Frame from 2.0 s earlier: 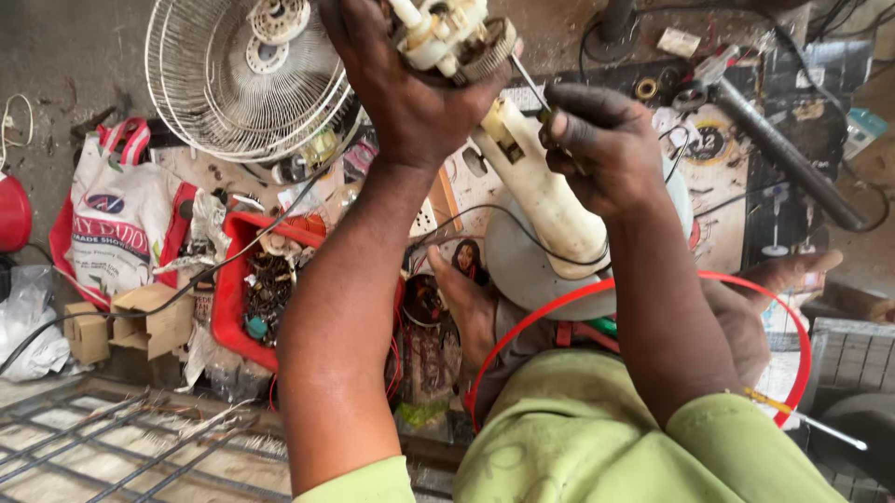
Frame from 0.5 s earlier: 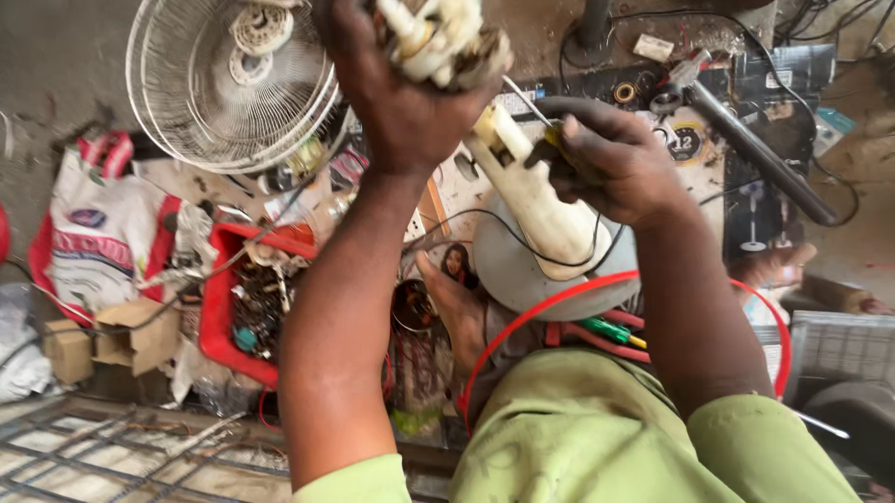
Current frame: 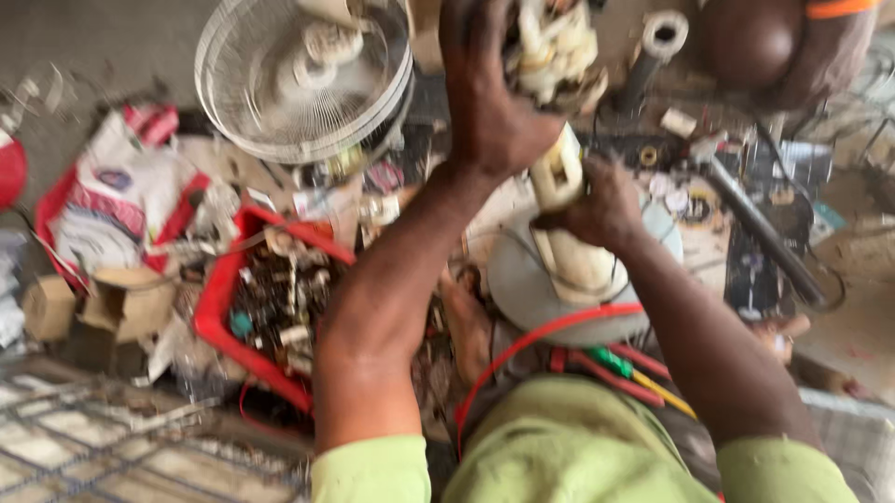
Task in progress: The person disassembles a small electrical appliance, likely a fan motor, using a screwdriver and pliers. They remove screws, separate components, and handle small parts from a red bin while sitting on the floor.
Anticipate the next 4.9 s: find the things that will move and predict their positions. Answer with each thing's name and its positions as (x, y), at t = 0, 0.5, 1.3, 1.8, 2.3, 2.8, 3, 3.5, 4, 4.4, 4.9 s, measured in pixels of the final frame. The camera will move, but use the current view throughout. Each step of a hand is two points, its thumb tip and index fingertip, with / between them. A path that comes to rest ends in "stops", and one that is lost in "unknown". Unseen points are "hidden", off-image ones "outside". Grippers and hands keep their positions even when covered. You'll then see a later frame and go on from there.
table fan with exposed motor and grey base: (554, 119) (593, 137) (596, 192) (590, 213) stops
small yellow-handled screwdriver: hidden hidden hidden hidden hidden hidden (770, 313) hidden hidden hidden (762, 352)
black plug with cord: (421, 279) (421, 279) (421, 279) (421, 279) (421, 279) (421, 279) (421, 279) (421, 279) (435, 271) (427, 267) (366, 249)
right hand: (526, 229)/(551, 162) (537, 180)/(564, 118) (548, 218)/(554, 180) (677, 266)/(701, 208) (702, 275)/(713, 254) (734, 286)/(743, 274) (699, 287)/(710, 272) (753, 292)/(754, 291) (732, 328)/(736, 326) (702, 331)/(706, 328) (713, 328)/(717, 324)

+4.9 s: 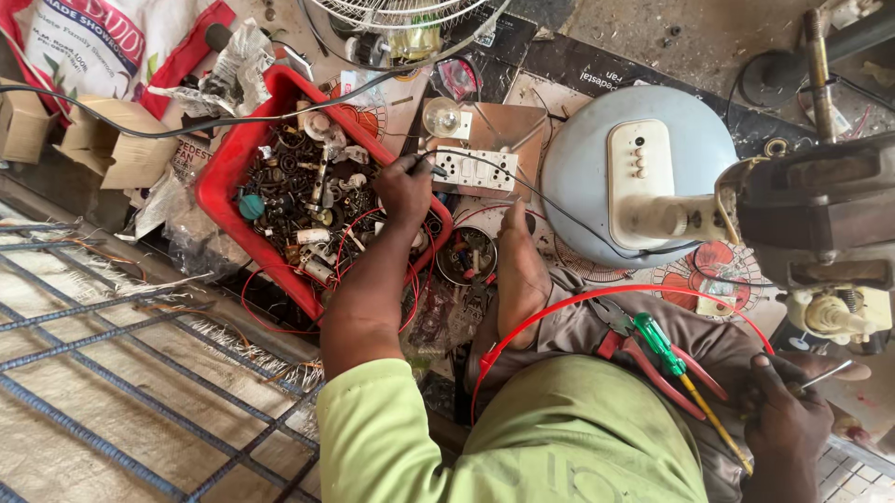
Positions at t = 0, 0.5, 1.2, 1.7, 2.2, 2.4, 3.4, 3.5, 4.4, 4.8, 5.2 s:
small yellow-handled screwdriver: (804, 387) (804, 386) (797, 392) (799, 391) (795, 391) (791, 390) (789, 389) (790, 387) (657, 363) (669, 372) (656, 405)
black plug with cord: (425, 165) (428, 157) (441, 162) (441, 161) (442, 163) (441, 162) (440, 161) (440, 160) (448, 167) stops
left hand: (433, 147)/(428, 148) (431, 137)/(427, 143) (450, 152)/(438, 148) (447, 159)/(433, 151) (449, 159)/(435, 153) (449, 157)/(437, 156) (455, 155)/(440, 153) (455, 155)/(439, 154) (610, 303)/(620, 299) (608, 318)/(631, 303) (592, 354)/(654, 314)
right hand: (761, 349)/(764, 345) (759, 348)/(763, 342) (755, 348)/(757, 345) (753, 350)/(756, 348) (752, 351)/(756, 349) (748, 350)/(753, 349) (747, 348)/(750, 347) (748, 347)/(751, 346) (618, 363)/(617, 337) (625, 373)/(627, 355) (651, 371)/(640, 349)

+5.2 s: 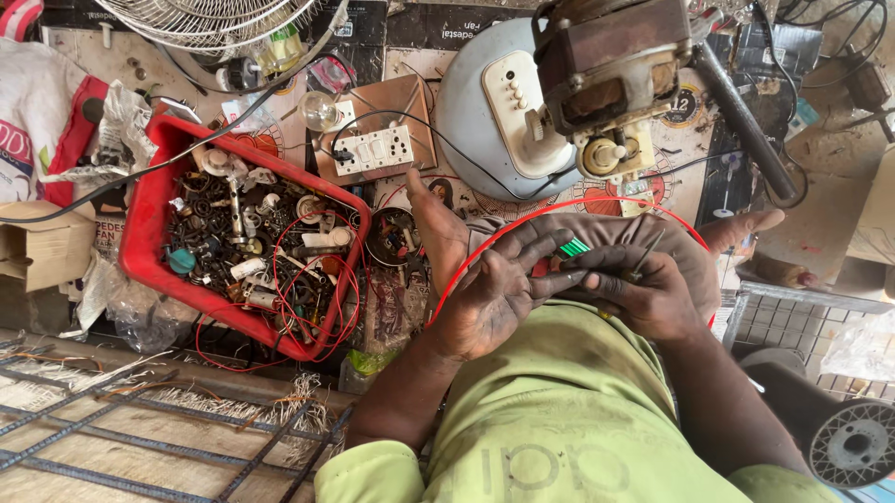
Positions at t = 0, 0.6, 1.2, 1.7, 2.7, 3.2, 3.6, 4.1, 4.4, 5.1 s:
small yellow-handled screwdriver: (606, 310) (598, 291) (591, 273) (593, 277) (596, 286) (605, 282) (614, 278) (609, 280) (604, 286) (605, 292)
left hand: (493, 269)/(552, 218) (531, 290)/(558, 221) (579, 318)/(571, 237) (570, 296)/(578, 233) (597, 326)/(603, 259) (565, 271)/(580, 231) (545, 242)/(578, 221) (579, 309)/(586, 244) (580, 312)/(581, 251) (544, 248)/(585, 244)
right hand: (591, 280)/(576, 264) (571, 283)/(566, 264) (571, 296)/(564, 287) (578, 290)/(570, 275) (586, 320)/(583, 304) (573, 300)/(573, 283) (572, 296)/(568, 281) (589, 309)/(584, 297) (590, 313)/(585, 302) (574, 319)/(576, 308)

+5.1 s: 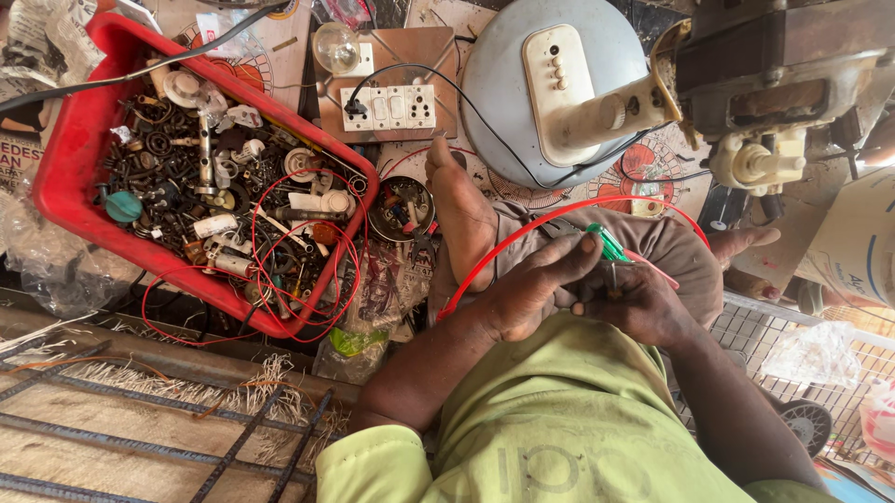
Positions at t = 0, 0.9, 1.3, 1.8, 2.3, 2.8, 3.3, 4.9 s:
black gearbox with white shaft: outside outside outside outside outside outside hidden (241, 12)
left hand: (583, 244)/(606, 242) (628, 310)/(633, 276) (620, 274)/(629, 263) (585, 229)/(605, 244) (585, 242)/(589, 246) (564, 244)/(586, 240) (572, 220)/(613, 219) (247, 4)/outside
right hand: (579, 315)/(582, 304) (587, 311)/(582, 297) (582, 316)/(575, 297) (582, 310)/(584, 296) (581, 297)/(581, 283) (551, 295)/(560, 289) (574, 289)/(578, 282) unknown

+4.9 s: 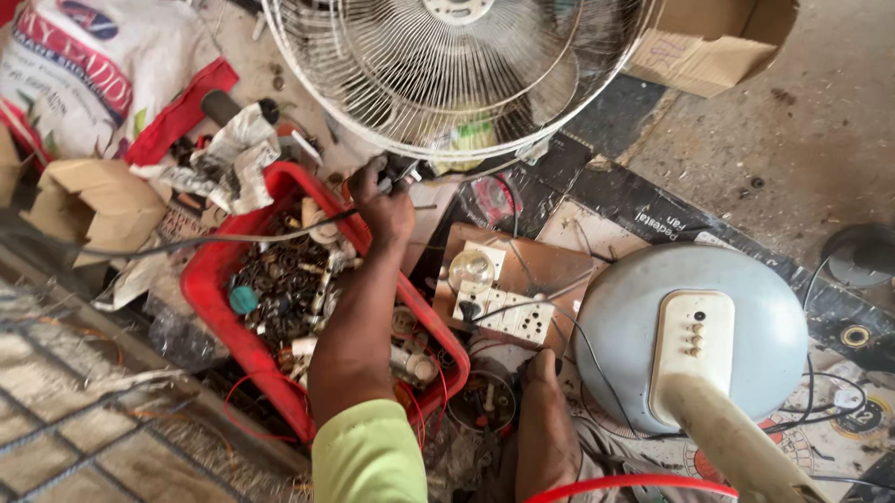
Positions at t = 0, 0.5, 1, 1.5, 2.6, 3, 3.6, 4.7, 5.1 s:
black gearbox with white shaft: (396, 175) (412, 268) (532, 435) (587, 469) outside (605, 489) outside outside outside
left hand: (403, 161)/(382, 134) (431, 283)/(404, 249) (472, 402)/(523, 354) (556, 389)/(577, 417) (601, 447)/(610, 421) (605, 439)/(606, 415) (627, 470)/(633, 444) outside/(682, 478) (645, 493)/(668, 472)

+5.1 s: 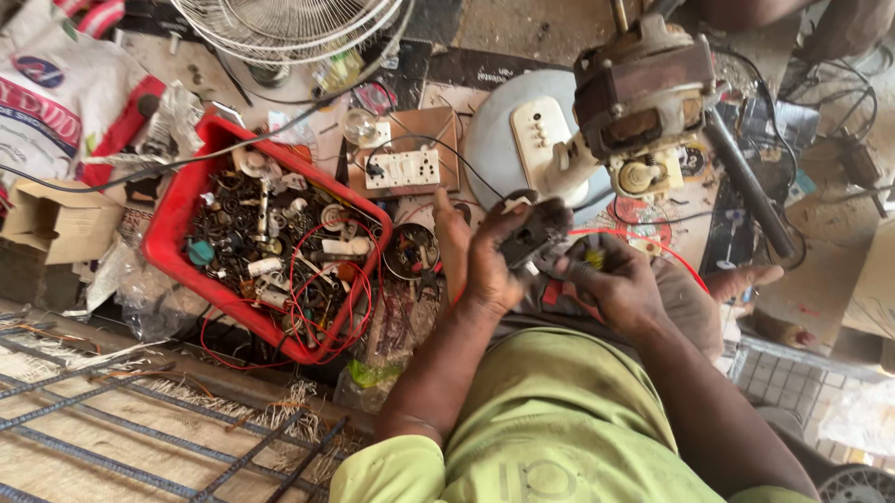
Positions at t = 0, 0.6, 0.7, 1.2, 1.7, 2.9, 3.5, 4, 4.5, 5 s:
small yellow-handled screwdriver: (593, 257) (604, 247) (598, 252) (604, 259) (590, 247) (621, 268) hidden hidden (625, 215) (625, 215)
black gearbox with white shaft: (536, 233) (549, 256) (550, 262) (545, 249) (535, 253) (517, 245) (499, 230) (510, 227) (515, 231) (514, 236)
left hand: (517, 211)/(532, 197) (550, 236)/(554, 202) (555, 249)/(558, 210) (527, 231)/(539, 203) (520, 222)/(538, 199) (496, 208)/(537, 201) (463, 191)/(505, 189) (481, 197)/(503, 199) (492, 199)/(515, 198) (487, 196)/(512, 203)
right hand: (559, 263)/(567, 255) (575, 261)/(575, 246) (581, 262)/(572, 255) (576, 274)/(579, 263) (567, 262)/(565, 254) (607, 306)/(608, 271) (630, 233)/(641, 227) (640, 202)/(652, 198) (645, 181)/(660, 177) (558, 269)/(552, 249)

